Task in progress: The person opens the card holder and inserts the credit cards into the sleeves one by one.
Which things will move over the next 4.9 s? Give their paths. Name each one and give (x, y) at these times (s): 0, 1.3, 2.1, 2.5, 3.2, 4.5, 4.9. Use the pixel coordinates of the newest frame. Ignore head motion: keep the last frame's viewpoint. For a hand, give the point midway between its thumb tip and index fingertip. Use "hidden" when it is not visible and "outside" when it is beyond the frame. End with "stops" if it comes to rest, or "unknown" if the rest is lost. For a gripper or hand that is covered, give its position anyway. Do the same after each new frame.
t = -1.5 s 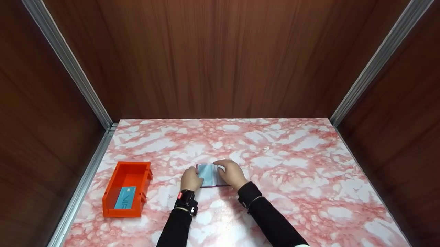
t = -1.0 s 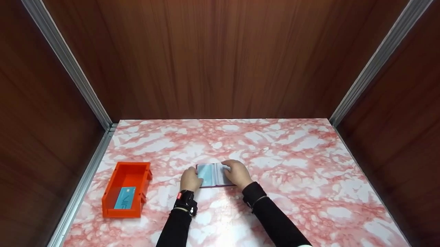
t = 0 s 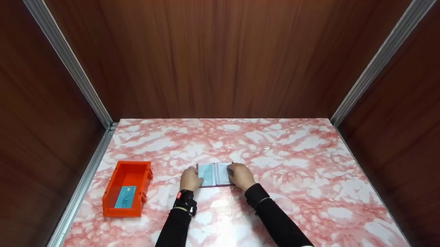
left hand: (203, 174) (182, 164) (144, 165) (134, 175) (133, 181) (138, 187) (138, 185)

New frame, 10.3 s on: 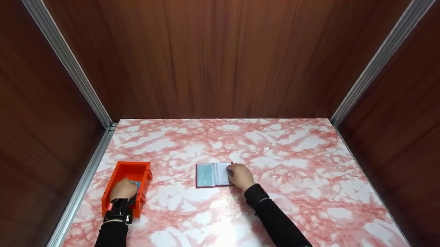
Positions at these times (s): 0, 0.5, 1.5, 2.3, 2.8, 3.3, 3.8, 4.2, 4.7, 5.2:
teal VIP card: (135, 188) (137, 189) (137, 189) (137, 188) (135, 187) (134, 186) (131, 176) (131, 167) (146, 161) (165, 160)
left hand: (135, 185) (136, 184) (137, 184) (139, 184) (136, 187) (132, 182) (125, 172) (126, 163) (142, 156) (161, 157)

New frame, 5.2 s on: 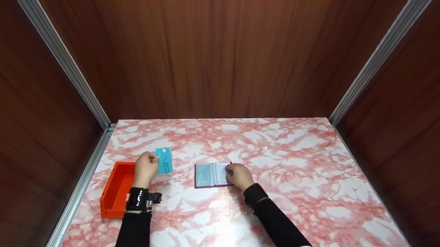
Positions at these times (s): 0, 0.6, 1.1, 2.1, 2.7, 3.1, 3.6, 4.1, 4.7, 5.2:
teal VIP card: (164, 161) (187, 165) (202, 166) (213, 169) (218, 167) (220, 169) (219, 172) stops
left hand: (159, 157) (183, 160) (199, 161) (210, 163) (202, 165) (198, 170) (198, 173) stops
right hand: (231, 170) (230, 162) (227, 158) (222, 164) (227, 161) (228, 164) (226, 166) stops

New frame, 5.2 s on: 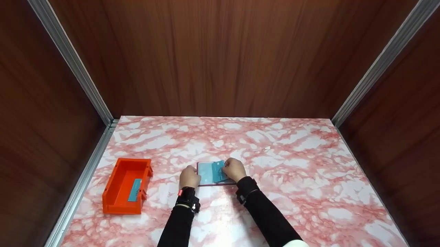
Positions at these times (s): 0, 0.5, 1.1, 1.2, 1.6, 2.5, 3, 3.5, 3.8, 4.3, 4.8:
teal VIP card: (220, 172) (215, 172) (208, 173) stops
right hand: (228, 166) (224, 167) (219, 168) (218, 169) (218, 167) (230, 162) (230, 165) (230, 166) (228, 167) (221, 168) (216, 170)

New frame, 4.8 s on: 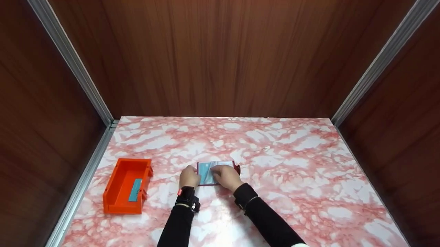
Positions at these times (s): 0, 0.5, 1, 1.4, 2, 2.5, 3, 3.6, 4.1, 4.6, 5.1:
left hand: (201, 172) (201, 172) (202, 171) (207, 175) (207, 175) (207, 176) (207, 176) (206, 175) (206, 175) (198, 170) (178, 162)
right hand: (216, 170) (213, 170) (213, 171) (213, 170) (214, 167) (220, 161) (226, 163) (230, 170) stops

